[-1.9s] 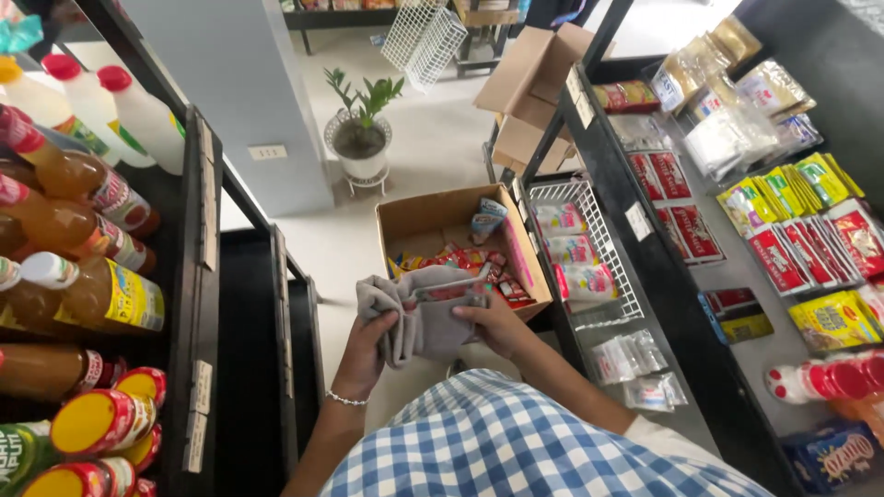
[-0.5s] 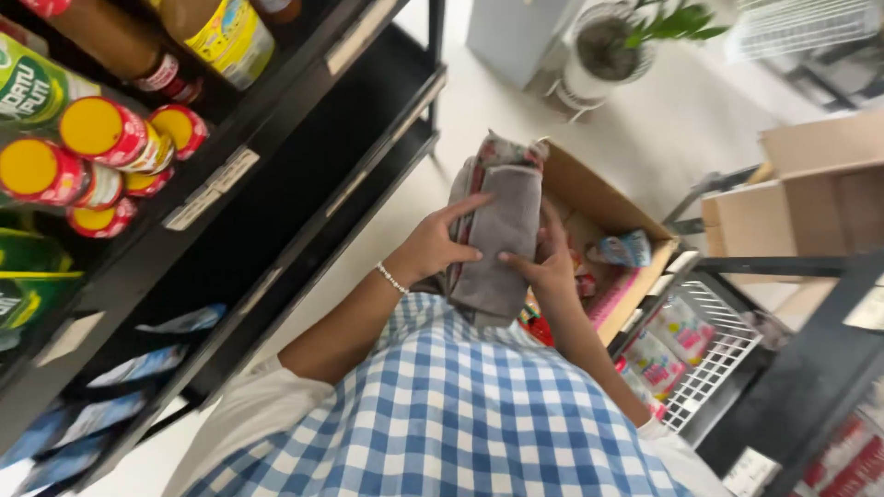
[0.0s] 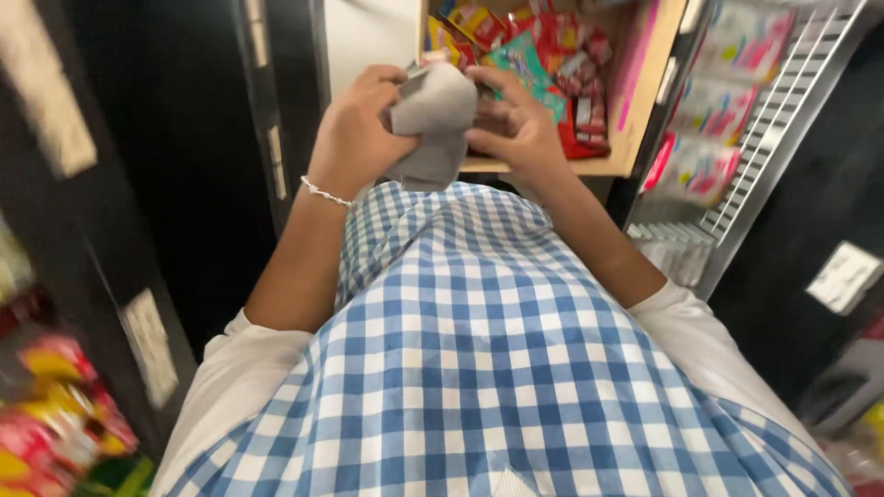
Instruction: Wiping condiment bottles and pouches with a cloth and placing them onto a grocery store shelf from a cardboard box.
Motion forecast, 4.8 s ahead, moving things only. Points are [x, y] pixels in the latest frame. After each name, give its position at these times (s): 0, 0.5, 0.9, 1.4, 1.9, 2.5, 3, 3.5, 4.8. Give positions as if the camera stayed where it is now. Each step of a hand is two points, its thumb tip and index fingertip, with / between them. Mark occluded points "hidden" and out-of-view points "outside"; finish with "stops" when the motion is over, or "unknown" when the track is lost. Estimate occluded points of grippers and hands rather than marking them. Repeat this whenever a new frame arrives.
gray cloth with floral side: [432, 121] [456, 112] [461, 87] [461, 132] [468, 143] [432, 72] [382, 146] [355, 250] [415, 317]
yellow, red and blue sauce pouch: hidden hidden hidden hidden hidden outside [423, 51] [468, 190] [418, 301]
left hand: [418, 145]/[406, 109] [446, 113]/[441, 58] [448, 81]/[424, 43] [443, 143]/[426, 118] [456, 155]/[433, 134] [415, 96]/[393, 59] [470, 140]/[393, 98] [367, 174]/[382, 131] [431, 306]/[372, 288]
right hand: [468, 140]/[474, 76] [546, 180]/[560, 169] [569, 155]/[567, 158] [529, 73]/[531, 59] [472, 38]/[464, 20] outside [427, 67]/[427, 89] [482, 152]/[489, 112] [428, 282]/[421, 273]

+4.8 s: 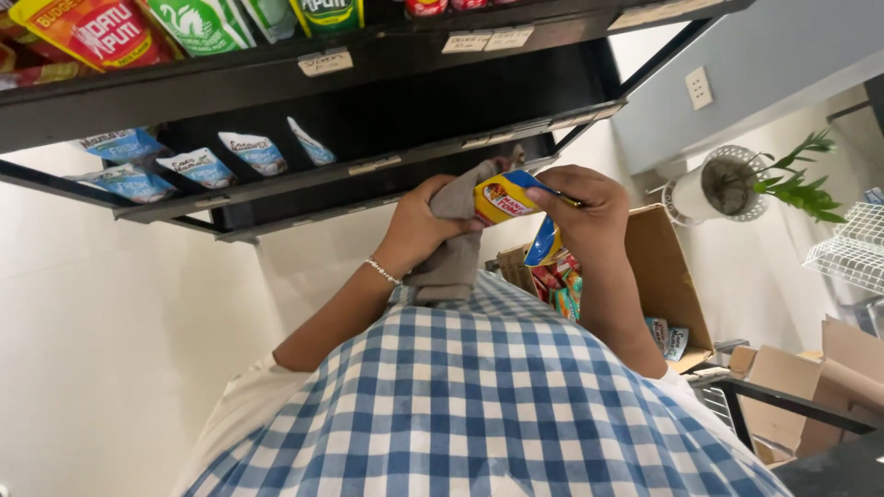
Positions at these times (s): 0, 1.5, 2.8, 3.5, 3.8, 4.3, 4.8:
gray cloth with floral side: [453, 228] [460, 198] [351, 158] [500, 243] [478, 230] [499, 221] [371, 190]
yellow, red and blue sauce pouch: [507, 197] [527, 235] [564, 230] [535, 237] [522, 240] [518, 203] [537, 200]
yellow, red and blue sauce pouch: [544, 243] [555, 278] [581, 272] [530, 276] [555, 280] [526, 256] [588, 230]
left hand: [479, 229]/[461, 184] [448, 180]/[451, 132] [352, 147]/[335, 101] [515, 251]/[524, 202] [493, 233]/[492, 184] [515, 243]/[519, 183] [386, 196]/[344, 155]
right hand: [531, 194]/[538, 184] [543, 238]/[547, 220] [577, 230]/[583, 223] [533, 244]/[536, 235] [559, 242]/[562, 240] [517, 219]/[523, 211] [574, 184]/[583, 189]

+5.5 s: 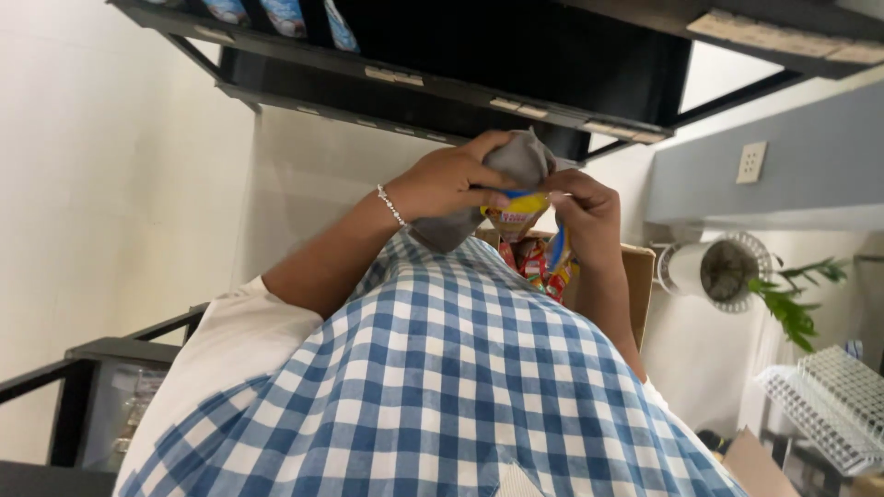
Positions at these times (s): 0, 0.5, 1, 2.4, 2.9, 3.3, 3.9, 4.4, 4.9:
gray cloth with floral side: [497, 179] [494, 177] [541, 161] [346, 102] outside outside outside outside hidden
yellow, red and blue sauce pouch: [517, 211] [482, 229] [461, 104] hidden outside stops
yellow, red and blue sauce pouch: [558, 250] [531, 228] [572, 230] [453, 145] [50, 31] outside hidden outside outside
left hand: [504, 208]/[514, 191] [477, 219]/[488, 203] [456, 97]/[454, 87] [330, 128]/[332, 78] outside outside outside unknown
right hand: [551, 199]/[550, 191] [502, 187]/[498, 174] [566, 177]/[567, 169] [471, 26]/[417, 40] outside unknown

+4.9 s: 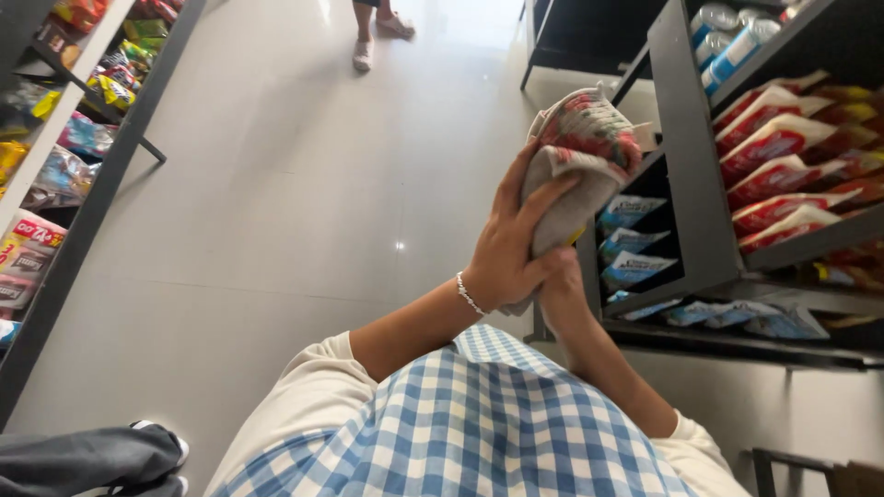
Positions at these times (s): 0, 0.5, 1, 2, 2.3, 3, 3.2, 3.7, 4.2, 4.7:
gray cloth with floral side: [573, 177] [539, 218] [498, 223] [604, 291] [658, 363] outside outside outside outside outside
yellow, red and blue sauce pouch: [573, 236] [512, 294] [480, 281] [596, 329] [650, 322] outside outside outside outside outside
left hand: [572, 252]/[570, 177] [536, 276]/[544, 210] [515, 215]/[478, 212] [617, 312]/[598, 274] [629, 412]/[660, 375] outside outside outside outside outside
right hand: [546, 249]/[530, 227] [513, 249]/[508, 242] [480, 253]/[477, 250] [642, 295]/[608, 264] [663, 396]/[652, 356] outside outside outside outside outside

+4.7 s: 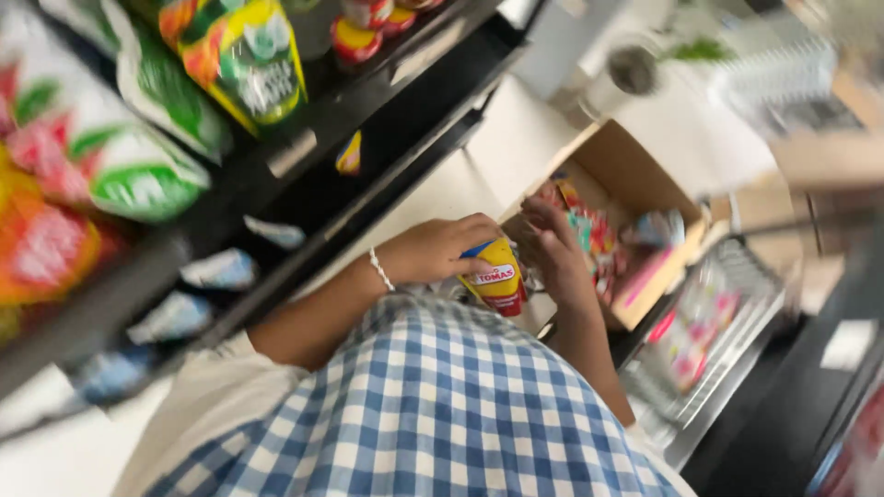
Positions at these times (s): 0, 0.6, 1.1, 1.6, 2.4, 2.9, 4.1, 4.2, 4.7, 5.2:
gray cloth with floral side: [463, 245] [520, 148] [485, 184] [519, 170] [563, 220] [579, 158] [749, 188] [791, 202] [797, 279] [718, 396]
yellow, red and blue sauce pouch: [493, 275] [449, 202] [379, 160] [353, 177] stops
yellow, red and blue sauce pouch: hidden hidden hidden hidden hidden hidden [739, 204] [776, 209] [766, 310] [739, 418]
left hand: [490, 268]/[503, 238] [449, 195]/[449, 193] [388, 150]/[383, 148] [509, 144]/[510, 147] [570, 191]/[556, 203] [573, 152]/[564, 147] [752, 176]/[768, 140] [787, 217]/[793, 151] [801, 280]/[826, 254] [735, 392]/[729, 423]
right hand: [553, 234]/[536, 208] [525, 156]/[528, 138] [511, 188]/[506, 172] [528, 180]/[527, 149] [603, 247]/[597, 253] [612, 218]/[616, 206] [744, 217]/[722, 196] [777, 231]/[750, 199] [777, 335]/[766, 315] [779, 439]/[767, 438]

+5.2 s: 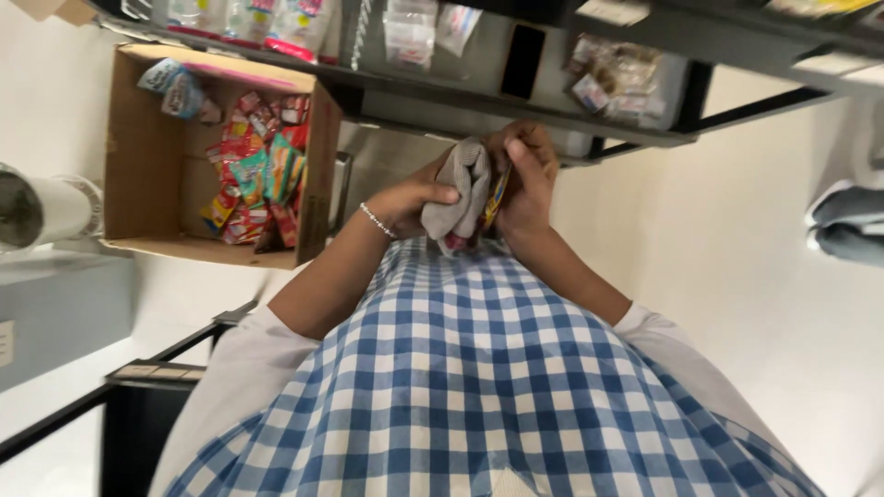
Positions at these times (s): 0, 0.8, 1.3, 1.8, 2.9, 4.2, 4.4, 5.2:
gray cloth with floral side: [460, 193] [577, 111] [559, 148] [499, 115] outside outside outside [126, 329]
yellow, red and blue sauce pouch: [495, 197] [605, 66] [545, 205] [528, 189] [172, 492] outside stops
left hand: [455, 194]/[481, 152] [589, 144]/[515, 59] [564, 181]/[563, 96] [515, 134]/[483, 83] outside outside outside [105, 344]/[115, 332]
right hand: [509, 148]/[504, 145] [622, 100]/[562, 86] [550, 141]/[513, 142] [514, 154]/[487, 168] [142, 482]/[168, 486] [144, 473]/[132, 490] [144, 363]/[141, 374] [163, 222]/[136, 199]

